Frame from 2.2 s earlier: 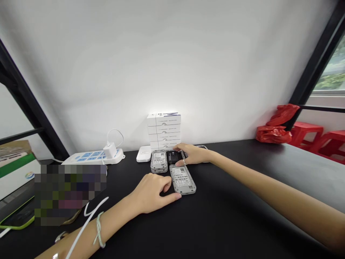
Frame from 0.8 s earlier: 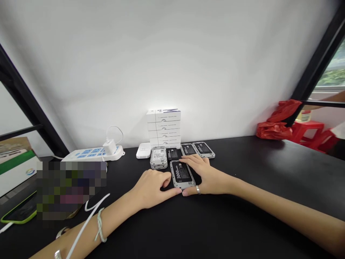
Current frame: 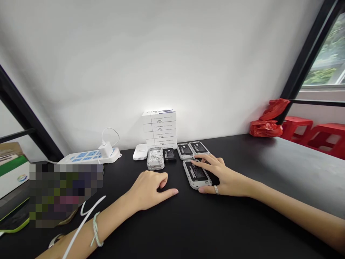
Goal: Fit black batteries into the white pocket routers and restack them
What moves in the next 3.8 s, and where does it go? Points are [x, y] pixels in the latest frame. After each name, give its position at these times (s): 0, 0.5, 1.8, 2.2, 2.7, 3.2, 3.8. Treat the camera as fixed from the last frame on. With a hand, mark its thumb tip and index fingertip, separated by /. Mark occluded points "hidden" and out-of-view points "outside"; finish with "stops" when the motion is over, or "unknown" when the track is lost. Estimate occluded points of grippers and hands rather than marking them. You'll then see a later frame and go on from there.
white pocket router: [155, 157] [155, 157] [181, 171] [177, 175] [176, 176] [177, 178] [178, 182]
black battery: [169, 154] [169, 154] [169, 154] [169, 154] [170, 154] [169, 154] [176, 159]
left hand: [176, 190]/[159, 188] [171, 181]/[159, 188] [174, 187]/[155, 191] [176, 191]/[156, 191] [175, 192]/[159, 189] [177, 194]/[159, 189] [177, 197]/[159, 189]
right hand: [202, 191]/[192, 163] [196, 181]/[190, 159] [185, 192]/[175, 157] [181, 177]/[175, 158] [171, 161]/[167, 148] [172, 163]/[166, 146] [180, 170]/[178, 151]

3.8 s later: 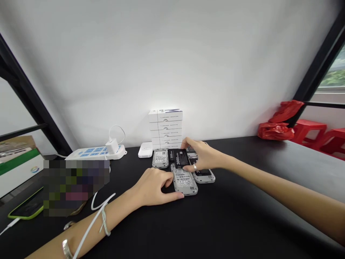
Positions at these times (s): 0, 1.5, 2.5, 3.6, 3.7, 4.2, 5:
white pocket router: [184, 181] [193, 168] [219, 167] [223, 165] stops
white pocket router: [160, 158] [160, 158] [160, 158] [174, 175] [178, 176] stops
black battery: [182, 158] [193, 165] [218, 165] [223, 162] stops
black battery: [172, 155] [172, 155] [172, 155] [172, 155] [172, 155] [177, 154] [179, 159]
left hand: [183, 196]/[164, 187] [179, 184]/[164, 187] [173, 181]/[162, 186] [177, 187]/[168, 174] [180, 194]/[170, 166] [180, 198]/[173, 166] [179, 194]/[169, 166]
right hand: [186, 169]/[184, 150] [196, 190]/[184, 155] [221, 178]/[211, 156] [180, 193]/[165, 162] [186, 195]/[171, 162] [179, 162]/[172, 148] [182, 170]/[176, 148]

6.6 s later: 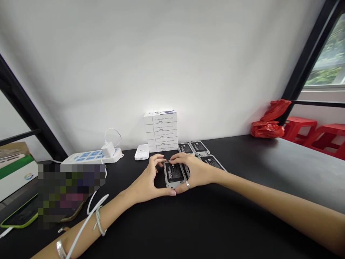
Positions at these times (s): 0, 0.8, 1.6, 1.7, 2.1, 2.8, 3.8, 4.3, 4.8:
white pocket router: [193, 173] [193, 173] [193, 173] [193, 173] [194, 169] [178, 181] [161, 167] [157, 161] [157, 161]
white pocket router: [175, 174] [200, 146] [199, 146] [199, 146] [199, 146] [199, 146] [199, 146] [199, 146] [196, 144]
black battery: [192, 167] [192, 167] [192, 167] [192, 167] [194, 167] [177, 179] [174, 154] [168, 158] [169, 156]
black battery: [175, 172] [200, 145] [199, 145] [199, 145] [199, 145] [199, 145] [199, 145] [199, 145] [196, 144]
left hand: [174, 195]/[164, 159] [171, 183]/[166, 182] [171, 185]/[160, 187] [171, 185]/[160, 187] [171, 184]/[160, 188] [181, 204]/[170, 166] [166, 180]/[157, 156] [158, 168]/[157, 152] [158, 167]/[156, 151]
right hand: [180, 194]/[170, 164] [200, 154]/[194, 140] [187, 193]/[196, 193] [192, 189]/[199, 184] [201, 185]/[194, 165] [190, 200]/[179, 167] [176, 157]/[176, 155] [175, 166]/[174, 163] [187, 158]/[187, 138]

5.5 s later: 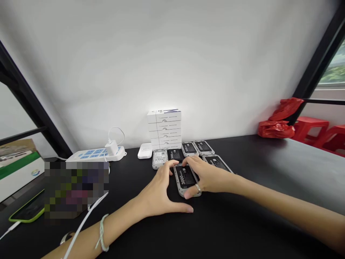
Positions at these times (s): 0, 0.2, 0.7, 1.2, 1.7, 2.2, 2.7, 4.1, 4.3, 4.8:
white pocket router: [187, 180] [187, 184] [167, 164] [158, 157] stops
white pocket router: [189, 149] [189, 149] hidden hidden hidden hidden [188, 148] [162, 159] [161, 157] [160, 152]
black battery: [186, 177] [186, 181] [181, 147] [171, 153] [174, 154] [174, 154] [173, 153] [173, 153] hidden hidden
black battery: [189, 147] [189, 147] hidden hidden hidden hidden [187, 147] [181, 147] [177, 150] [174, 151]
left hand: [192, 211]/[178, 164] [191, 207]/[177, 162] [174, 180]/[162, 149] [161, 165]/[159, 149] [159, 164]/[157, 149] [159, 164]/[159, 148] [160, 164]/[159, 148] [171, 171]/[154, 143] [167, 166]/[155, 144] [162, 161]/[155, 143]
right hand: [186, 198]/[183, 169] [179, 183]/[183, 171] [183, 147]/[186, 139] [174, 160]/[175, 154] [173, 162]/[174, 156] [174, 159]/[173, 154] [187, 159]/[183, 140] [180, 147]/[185, 140] [177, 149]/[183, 143] [195, 153]/[194, 140]

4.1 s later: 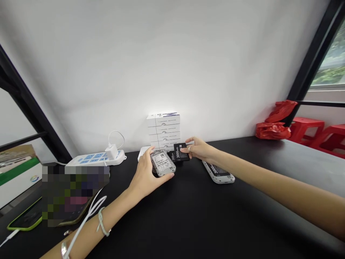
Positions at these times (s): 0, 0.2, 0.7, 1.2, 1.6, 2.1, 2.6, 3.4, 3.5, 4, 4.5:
white pocket router: [219, 172] [219, 172] [219, 172] [219, 172] [219, 172] [219, 172] [219, 172] [212, 169] [212, 169] [184, 184] [171, 175]
white pocket router: [162, 163] [162, 161] [160, 156] [160, 163] [160, 163] [160, 163] [160, 163] [160, 163] [160, 163] [160, 163] hidden
white pocket router: [202, 151] [202, 151] [200, 150] [194, 148] [185, 185] [185, 184] [159, 160] [158, 152] stops
black battery: [218, 170] [218, 170] [218, 170] [218, 170] [218, 170] [218, 170] [218, 170] [213, 167] [213, 167] [185, 181] [173, 167]
black battery: [181, 151] [177, 153] [174, 155] [174, 155] [174, 155] [174, 155] [174, 155] hidden hidden hidden hidden
black battery: hidden hidden [200, 148] [195, 146] [185, 184] [186, 180] [181, 151] [173, 153] stops
left hand: [171, 174]/[154, 147] [167, 170]/[156, 148] [163, 164]/[156, 147] [173, 176]/[171, 159] [198, 216]/[182, 167] [190, 208]/[177, 165] [165, 170]/[152, 148] [166, 171]/[168, 162] [172, 179]/[174, 174] [194, 211]/[182, 168] [183, 191]/[169, 153]
right hand: [180, 150]/[185, 143] [177, 152]/[183, 146] [195, 156]/[194, 142] [192, 161]/[193, 142] [183, 204]/[185, 180] [179, 185]/[187, 172] [183, 147]/[189, 144] [220, 185]/[200, 155] [227, 187]/[205, 154] [182, 185]/[184, 173] [185, 175]/[182, 156]

